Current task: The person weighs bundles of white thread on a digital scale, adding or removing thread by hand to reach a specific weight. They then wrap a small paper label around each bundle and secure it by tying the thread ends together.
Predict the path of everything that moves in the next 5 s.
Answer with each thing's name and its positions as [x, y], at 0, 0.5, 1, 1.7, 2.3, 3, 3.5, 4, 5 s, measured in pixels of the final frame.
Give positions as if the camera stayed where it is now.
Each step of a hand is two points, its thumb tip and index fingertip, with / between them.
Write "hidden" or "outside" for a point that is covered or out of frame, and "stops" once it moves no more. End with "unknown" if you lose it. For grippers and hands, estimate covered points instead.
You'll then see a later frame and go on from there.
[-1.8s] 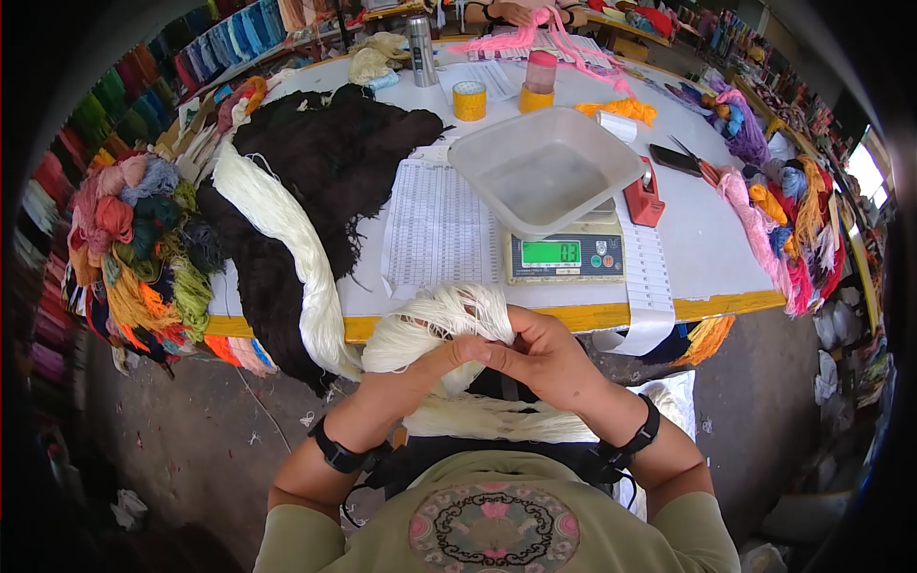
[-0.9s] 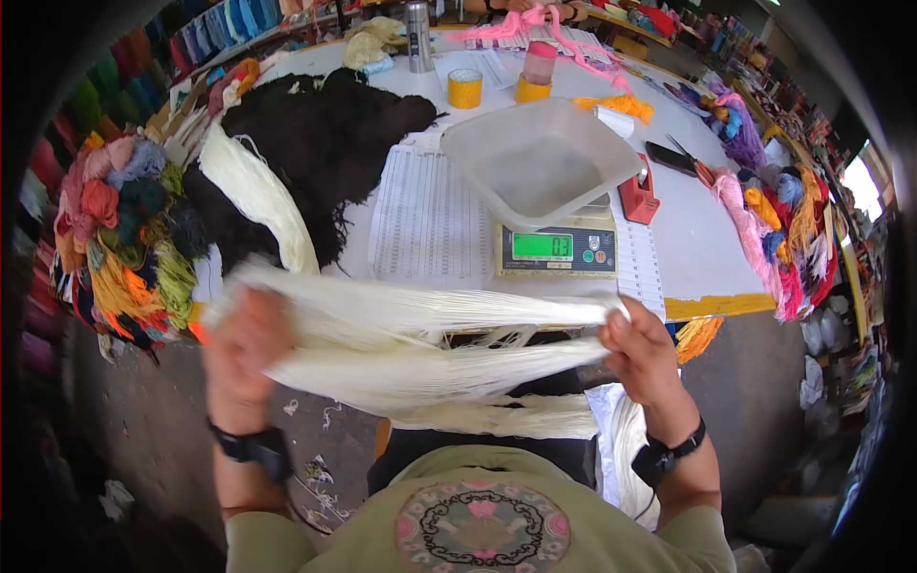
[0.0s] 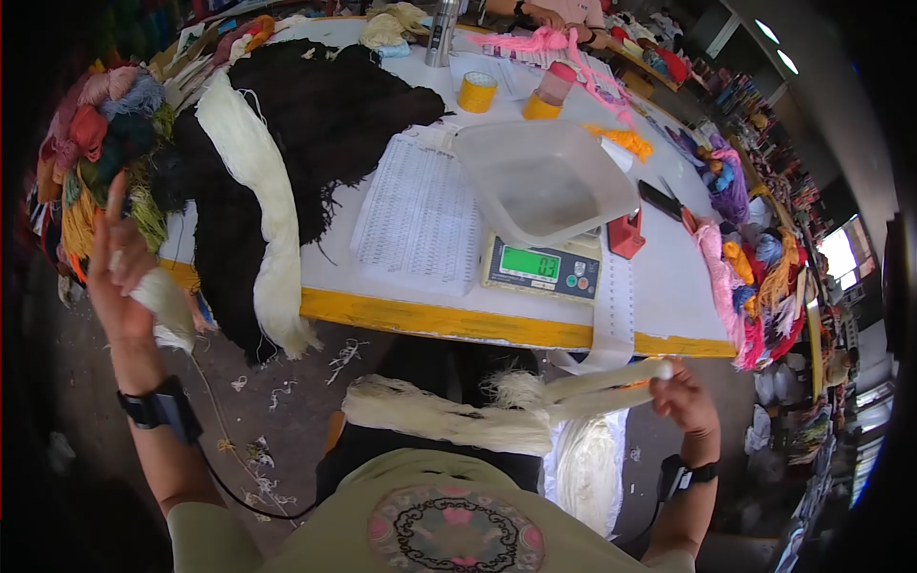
large white thread hank: [165, 308] [273, 279] [273, 278] [277, 280] [275, 281] [288, 297] [403, 349] [401, 347] [412, 330]
small white thread bundle: [595, 390] [671, 120] [554, 188] [558, 195] [560, 195] [701, 364] [504, 328] [516, 325] [544, 348]
left hand: [103, 221]/[123, 180] [362, 240]/[364, 241] [357, 236]/[357, 238] [358, 237]/[358, 238] [355, 235]/[357, 236] [376, 281]/[401, 275] [494, 337]/[511, 349] [484, 323]/[500, 336] [475, 330]/[501, 329]

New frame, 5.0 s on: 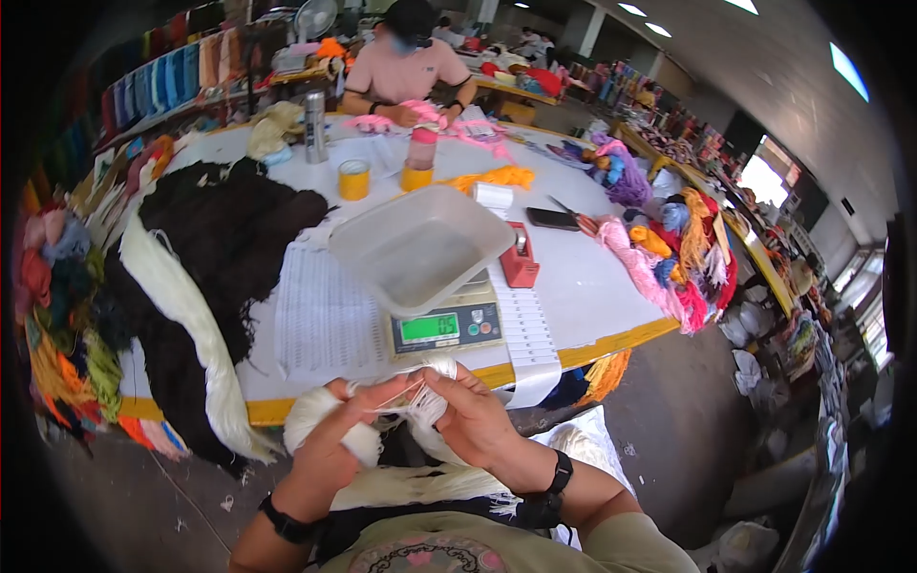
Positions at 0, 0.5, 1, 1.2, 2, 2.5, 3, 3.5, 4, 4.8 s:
large white thread hank: [315, 415] [161, 453] [245, 446] [350, 445] [354, 440] [379, 453] [336, 466] [339, 437] [320, 440] [216, 429]
small white thread bundle: [430, 401] [539, 409] [486, 431] [436, 441] [446, 431] [454, 458] [419, 424] [417, 432] [413, 426] [379, 482]
small paper label: hidden hidden hidden hidden [546, 357] [491, 378] [395, 410] [400, 441] [399, 423] hidden
left hand: [365, 403]/[386, 397] [81, 401]/[81, 401] [322, 434]/[353, 413] [431, 449]/[441, 418] [408, 435]/[417, 421] [438, 455]/[439, 407] [400, 434]/[402, 422] [402, 439]/[398, 458] [381, 427]/[382, 421] [250, 417]/[294, 387]
right hand: [435, 372]/[424, 368] [628, 372]/[627, 374] [439, 478]/[445, 466] [426, 460]/[427, 452] [549, 363]/[554, 355] [455, 448]/[439, 438] [413, 426]/[405, 397] [409, 444]/[406, 430] [417, 435]/[411, 410] [390, 441]/[379, 415]

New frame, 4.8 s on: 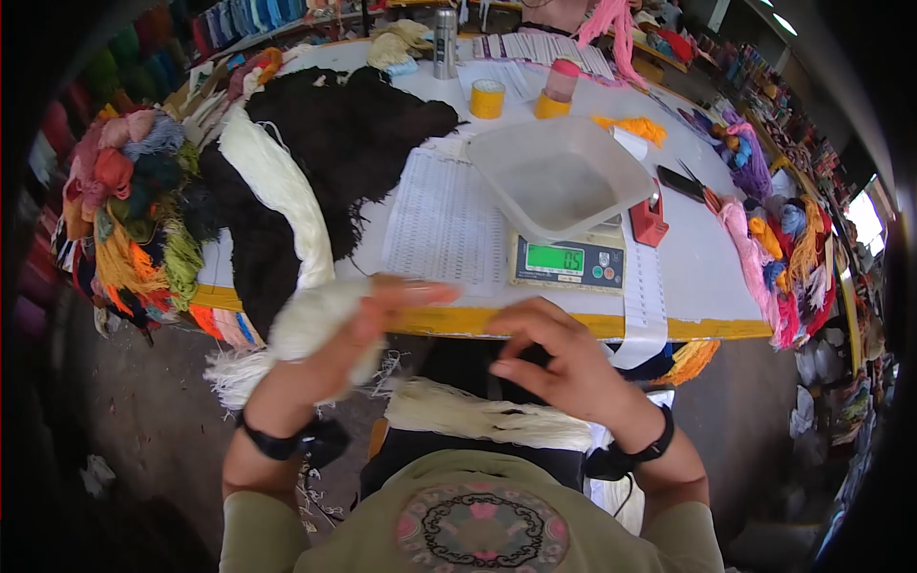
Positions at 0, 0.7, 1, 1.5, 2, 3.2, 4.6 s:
large white thread hank: [315, 322] [396, 321] [412, 325] [399, 320] [186, 313] [308, 302] [308, 304]
small white thread bundle: hidden hidden hidden [474, 301] [584, 367] [636, 72] [566, 200]
left hand: [368, 313]/[424, 287] [481, 328]/[482, 277] [491, 346]/[491, 285] [470, 331]/[486, 300] [114, 236]/[122, 234] [374, 254]/[365, 268] [380, 259]/[369, 272]
right hand: [505, 369]/[501, 338] [480, 318]/[478, 313] [474, 325]/[470, 318] [488, 324]/[474, 328] [668, 344]/[662, 355] unknown

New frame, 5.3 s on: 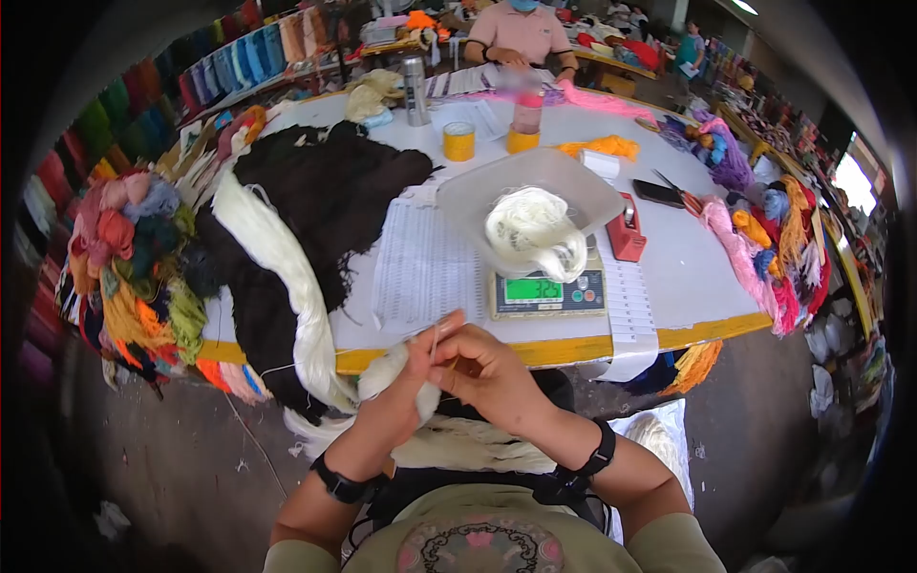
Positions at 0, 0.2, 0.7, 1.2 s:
large white thread hank: [387, 375] [387, 373] [369, 385] [364, 385]
small white thread bundle: [534, 232] [534, 232] [535, 230] [709, 271]
left hand: [409, 341]/[453, 328] [421, 344]/[460, 330] [397, 364]/[420, 368] [353, 360]/[376, 324]
right hand: [435, 373]/[436, 362] [444, 377]/[442, 366] [571, 292]/[572, 264] [845, 329]/[842, 321]

